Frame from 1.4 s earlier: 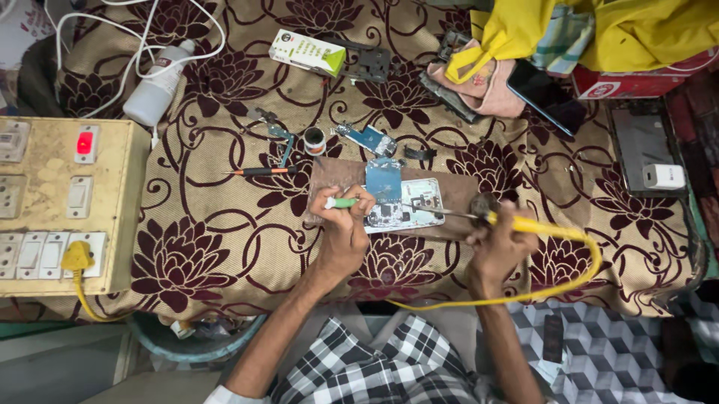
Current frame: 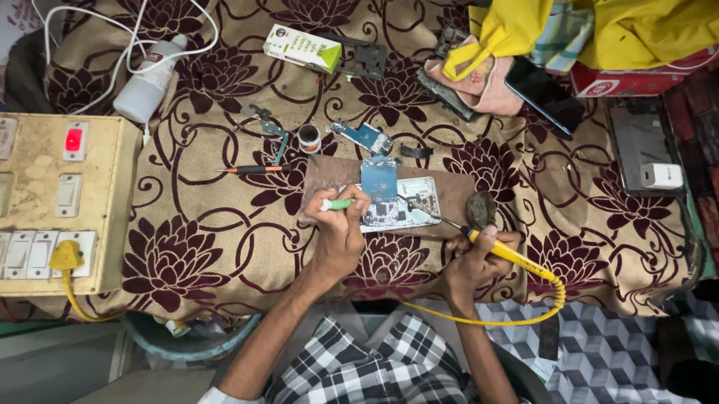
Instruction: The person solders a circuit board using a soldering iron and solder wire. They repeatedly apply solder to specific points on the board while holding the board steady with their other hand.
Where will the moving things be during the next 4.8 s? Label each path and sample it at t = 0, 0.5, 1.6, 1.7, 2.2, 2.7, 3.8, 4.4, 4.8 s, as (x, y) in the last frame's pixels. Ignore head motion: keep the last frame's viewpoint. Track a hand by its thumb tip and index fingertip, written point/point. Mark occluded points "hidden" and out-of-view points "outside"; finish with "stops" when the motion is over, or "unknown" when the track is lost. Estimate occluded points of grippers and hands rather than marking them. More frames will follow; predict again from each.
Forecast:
yellow soldering iron: (485, 241) (483, 239) (472, 237) (475, 240) (473, 243) (606, 283) (522, 305) (522, 309) (523, 300)
green hand tool with white cap: (338, 204) (339, 203) hidden hidden hidden (425, 219) (429, 248) (408, 271) (403, 288)
round dark flux tin: (480, 209) (480, 209) (480, 209) (480, 209) (480, 209) (480, 209) (447, 221) (420, 235) (413, 240)
left hand: (358, 200)/(341, 197) (358, 200)/(342, 197) (396, 251)/(387, 243) (388, 259)/(379, 250) (376, 274)/(367, 265) (456, 239)/(432, 207) (435, 241)/(434, 197) (417, 255)/(396, 209) (405, 256)/(393, 222)
right hand: (493, 228)/(486, 239) (492, 227)/(486, 236) (473, 225)/(470, 234) (477, 226)/(473, 236) (476, 231)/(474, 239) (624, 270)/(598, 274) (519, 294)/(532, 294) (524, 295)/(527, 299) (525, 287)/(527, 295)

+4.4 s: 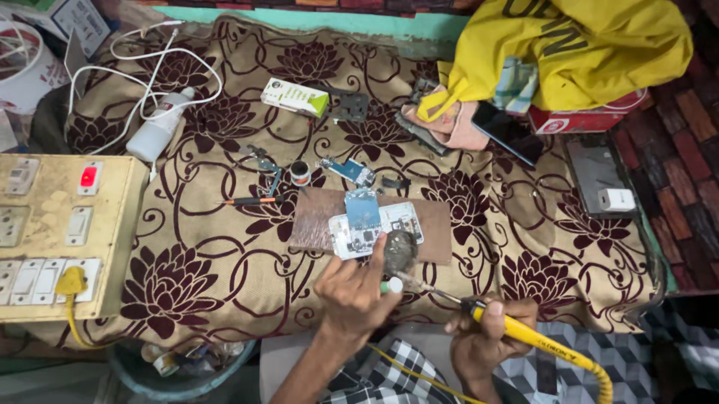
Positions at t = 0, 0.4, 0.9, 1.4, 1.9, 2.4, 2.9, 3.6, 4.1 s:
yellow soldering iron: (497, 320) (496, 312) (494, 324) (487, 339) (481, 331) (487, 334) (516, 279) (487, 247) (477, 238)
green hand tool with white cap: (391, 286) (387, 302) (382, 311) (383, 311) (375, 312) (390, 319) (307, 235) (347, 251) (346, 222)
round dark flux tin: (399, 251) (393, 255) (389, 265) (390, 267) (381, 266) (402, 275) (327, 223) (321, 206) (321, 206)
left hand: (398, 271)/(378, 231) (387, 272)/(375, 242) (390, 285)/(368, 248) (393, 287)/(370, 251) (388, 284)/(361, 254) (399, 296)/(379, 260) (345, 234)/(308, 232) (344, 260)/(348, 237) (345, 222)/(351, 211)
right hand: (496, 306)/(501, 311) (496, 298)/(500, 307) (486, 309)/(497, 308) (480, 327)/(494, 328) (482, 315)/(489, 320) (487, 317)/(495, 319) (530, 282)/(503, 273) (490, 242)/(468, 241) (480, 227)/(465, 234)

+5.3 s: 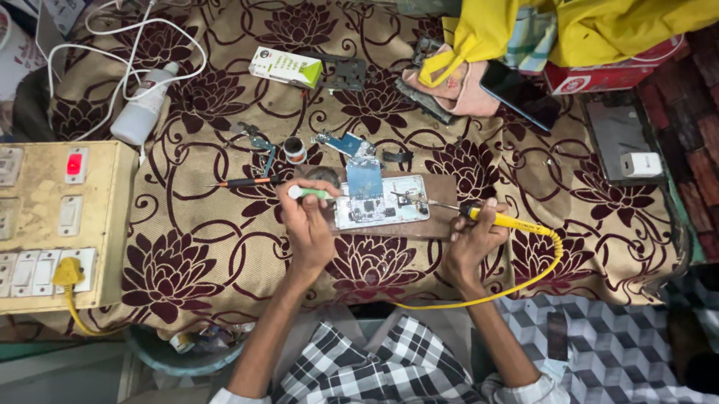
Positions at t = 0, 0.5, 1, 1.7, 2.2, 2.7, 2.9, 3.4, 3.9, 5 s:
green hand tool with white cap: (310, 193) (294, 194) (333, 190) (330, 195) stops
left hand: (309, 195)/(317, 189) (291, 191)/(300, 185) (332, 193)/(338, 185) (330, 196)/(337, 189) (336, 202)/(343, 194) (335, 199)/(340, 193) (332, 201)/(337, 194) (334, 206)/(338, 197) (333, 202)/(341, 194) (338, 203)/(342, 184)

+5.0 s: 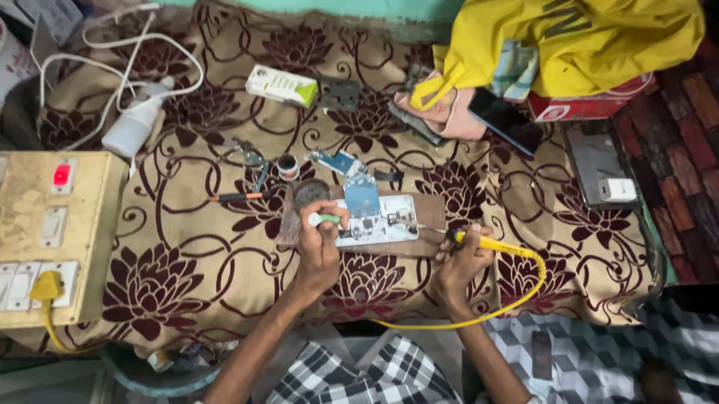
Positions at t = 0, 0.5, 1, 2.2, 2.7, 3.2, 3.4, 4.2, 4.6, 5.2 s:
yellow soldering iron: (473, 240) (467, 235) (462, 219) (466, 227) (481, 230) (474, 226) (476, 230) (475, 237) (476, 237) (470, 239)
left hand: (329, 225)/(333, 207) (327, 227)/(336, 204) (328, 221)/(335, 207) (325, 221)/(334, 218) (329, 220)/(334, 217) (329, 220)/(335, 221) stops
right hand: (477, 224)/(466, 237) (468, 221)/(463, 234) (461, 202)/(461, 223) (467, 213)/(459, 230) (479, 216)/(471, 232) (472, 215)/(464, 226) (478, 218)/(471, 230) (476, 223)/(468, 236) (480, 224)/(473, 234) (473, 226)/(470, 236)

